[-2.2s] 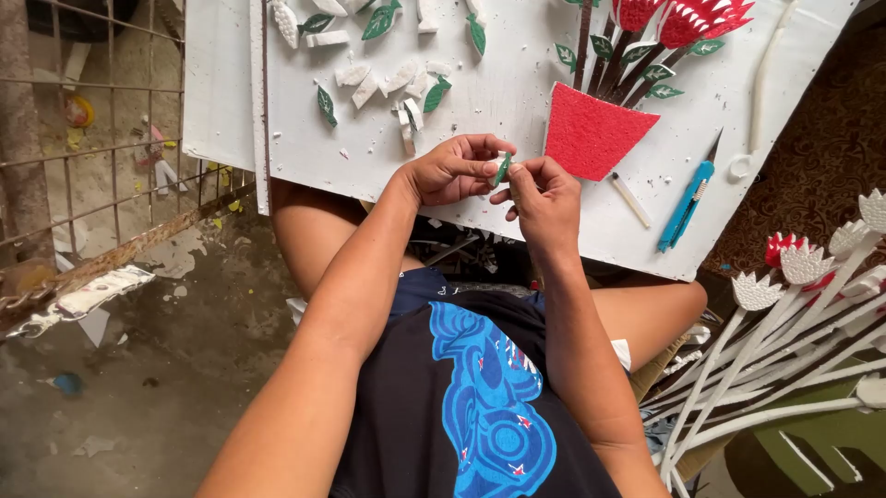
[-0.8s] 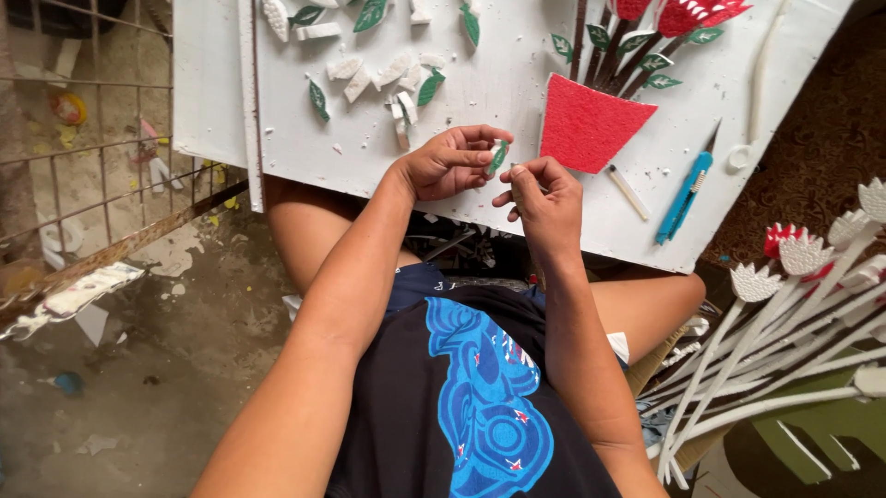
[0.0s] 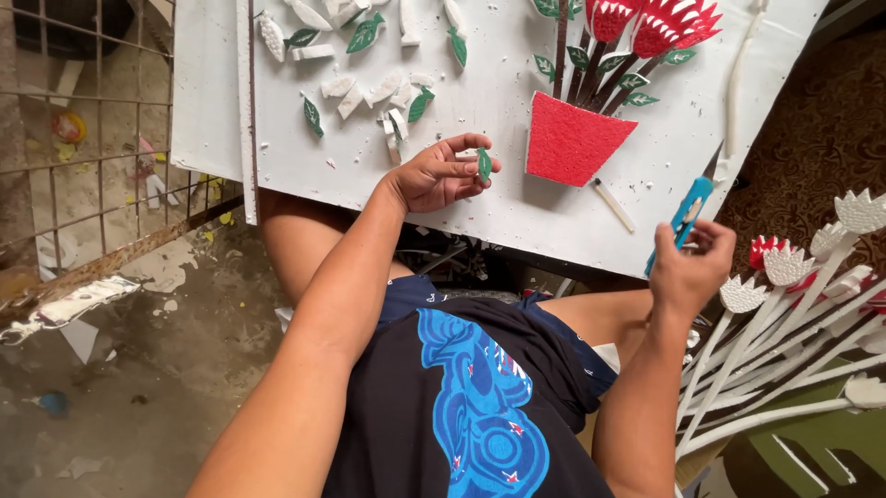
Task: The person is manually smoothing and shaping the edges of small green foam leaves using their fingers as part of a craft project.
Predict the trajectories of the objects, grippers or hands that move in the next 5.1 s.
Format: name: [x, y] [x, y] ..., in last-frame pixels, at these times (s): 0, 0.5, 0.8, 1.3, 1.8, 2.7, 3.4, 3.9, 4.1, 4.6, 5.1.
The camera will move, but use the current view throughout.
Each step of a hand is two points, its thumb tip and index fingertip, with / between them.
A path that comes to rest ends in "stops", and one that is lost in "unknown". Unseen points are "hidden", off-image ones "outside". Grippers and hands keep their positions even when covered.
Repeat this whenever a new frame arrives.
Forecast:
blue utility knife: [685, 219] [515, 250] [512, 247] [513, 244] [547, 231] [658, 182] stops
thin wooden carving stick: hidden hidden hidden hidden hidden hidden [499, 258] [539, 229] [533, 251] hidden hidden
right hand: [665, 227]/[695, 223] [509, 272]/[530, 254] [504, 269]/[525, 250] [506, 267]/[528, 245] [536, 257]/[562, 234] [664, 180]/[691, 175] [506, 172]/[511, 168] [554, 201]/[553, 198] [538, 203]/[545, 200] [499, 181]/[500, 184] [496, 177]/[494, 183]

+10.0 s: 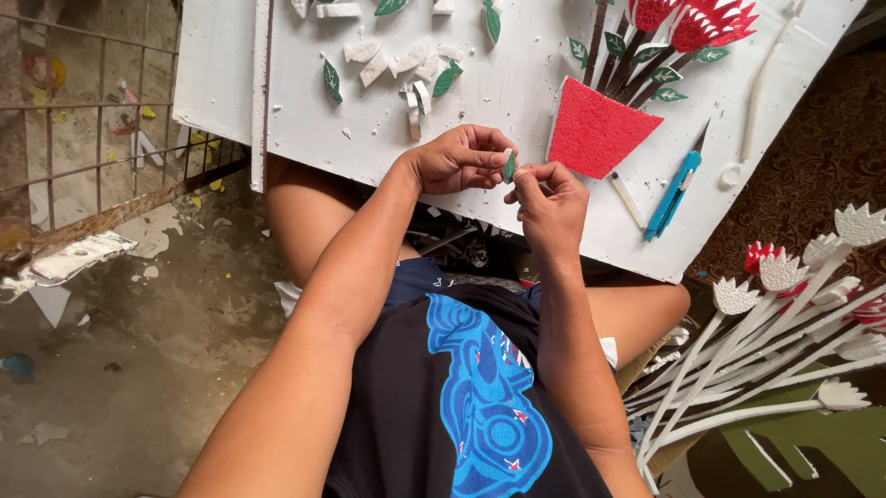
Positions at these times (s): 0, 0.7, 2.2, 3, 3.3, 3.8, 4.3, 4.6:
left hand: [499, 156]/[509, 149] [499, 156]/[510, 151] [500, 156]/[509, 149] [501, 155]/[511, 150] [496, 144]/[509, 144] [493, 165]/[505, 152] [495, 177]/[510, 149] [493, 178]/[510, 148]
right hand: [519, 174]/[518, 181] [522, 176]/[520, 180] [522, 168]/[520, 173] [517, 169]/[516, 173] [541, 171]/[539, 175] [536, 169]/[535, 174] [529, 174]/[527, 184] [523, 174]/[520, 184]

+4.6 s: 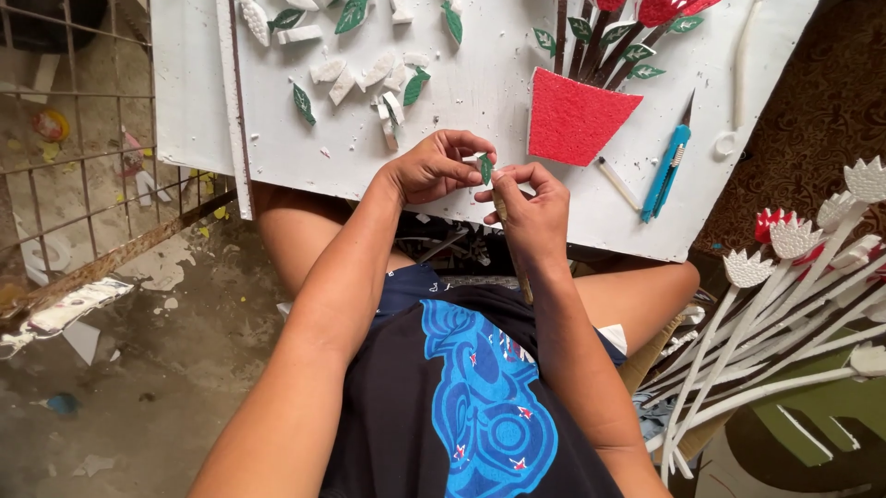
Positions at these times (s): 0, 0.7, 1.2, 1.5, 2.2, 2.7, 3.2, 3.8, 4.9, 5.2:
thin wooden carving stick: [511, 232] hidden hidden hidden hidden hidden hidden hidden [491, 203] [492, 203]

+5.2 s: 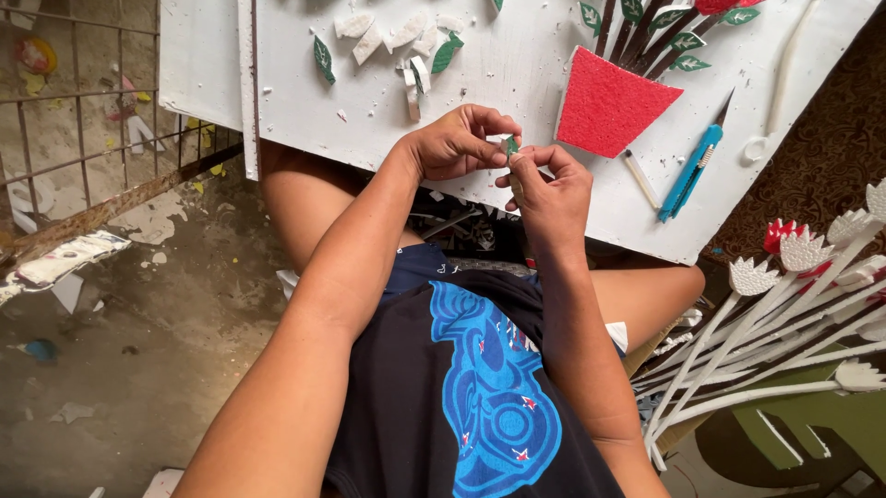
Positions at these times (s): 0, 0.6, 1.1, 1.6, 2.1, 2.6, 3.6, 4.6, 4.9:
thin wooden carving stick: [519, 194] [517, 189] [517, 190] [529, 212] [534, 222] [538, 233] hidden hidden hidden
right hand: [514, 157]/[512, 166] [515, 155]/[512, 166] [514, 155]/[512, 166] [541, 148]/[535, 156] [548, 156]/[539, 162] [557, 152]/[549, 158] [518, 157]/[515, 168] stops

